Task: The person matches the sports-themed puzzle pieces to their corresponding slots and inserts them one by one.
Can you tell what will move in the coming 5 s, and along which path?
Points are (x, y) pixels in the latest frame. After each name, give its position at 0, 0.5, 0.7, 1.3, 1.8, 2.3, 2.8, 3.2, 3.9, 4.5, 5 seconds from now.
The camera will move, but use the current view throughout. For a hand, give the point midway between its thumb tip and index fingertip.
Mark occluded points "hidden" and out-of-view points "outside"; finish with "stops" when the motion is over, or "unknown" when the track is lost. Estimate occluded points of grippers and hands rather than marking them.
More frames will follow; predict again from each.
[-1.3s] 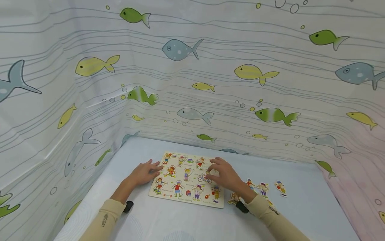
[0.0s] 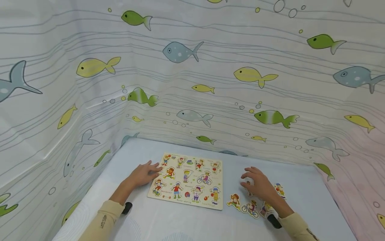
puzzle piece of boy in red shirt and blue trousers: (249, 188) (249, 188) (249, 189) (249, 188) (249, 187) (244, 187) (232, 190) (223, 190) (206, 190) (192, 190) (185, 190)
right hand: (239, 183) (246, 189) (246, 189) (246, 188) (246, 186) (240, 187) (228, 189) (219, 190) (201, 189) (187, 188) (180, 188)

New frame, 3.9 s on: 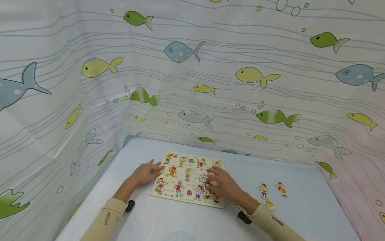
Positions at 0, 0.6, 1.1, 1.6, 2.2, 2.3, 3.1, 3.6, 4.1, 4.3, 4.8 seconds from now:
puzzle piece of boy in red shirt and blue trousers: (208, 189) (194, 189) (187, 188) (179, 189) stops
right hand: (203, 188) (189, 187) (182, 187) (175, 187) (174, 190) (173, 190) (180, 186) (188, 183) (199, 182) (204, 181) (217, 181)

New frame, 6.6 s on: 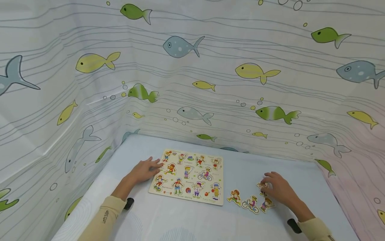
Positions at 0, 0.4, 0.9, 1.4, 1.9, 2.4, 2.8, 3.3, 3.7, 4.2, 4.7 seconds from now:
puzzle piece of child in purple cap and shorts: (263, 189) (264, 188) (263, 187) (261, 185) (253, 183) (239, 184) (228, 185) (213, 186) (205, 188) (198, 189) (197, 190)
right hand: (258, 189) (260, 190) (260, 189) (258, 185) (250, 184) (236, 185) (224, 186) (209, 187) (201, 188) (195, 190) (193, 189)

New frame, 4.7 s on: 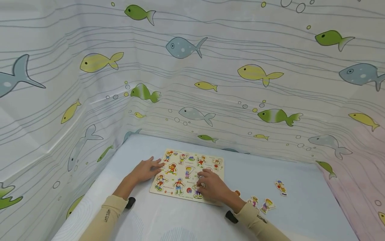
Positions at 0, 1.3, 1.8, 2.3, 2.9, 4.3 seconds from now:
right hand: (194, 190) (194, 191) (194, 190) (200, 187) (213, 184) (261, 181)

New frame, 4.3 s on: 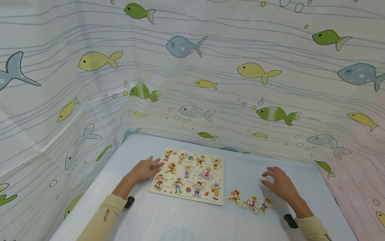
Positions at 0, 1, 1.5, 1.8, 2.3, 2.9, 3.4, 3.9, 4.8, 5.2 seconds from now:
puzzle piece of child in blue cap and yellow shirt: (280, 187) (280, 187) (280, 187) (280, 186) (280, 186) (277, 184) (268, 181) (253, 181) (231, 185) (222, 188)
right hand: (260, 180) (277, 187) (279, 189) (279, 188) (279, 188) (275, 186) (264, 183) (249, 183) (227, 187) (220, 189)

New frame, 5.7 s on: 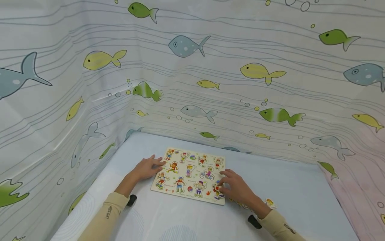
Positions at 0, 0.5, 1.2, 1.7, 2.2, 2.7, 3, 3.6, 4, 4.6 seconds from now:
right hand: (216, 190) (214, 190) (214, 191) (214, 192) (213, 192) (215, 191) (221, 186) (229, 191) (232, 195) (234, 199)

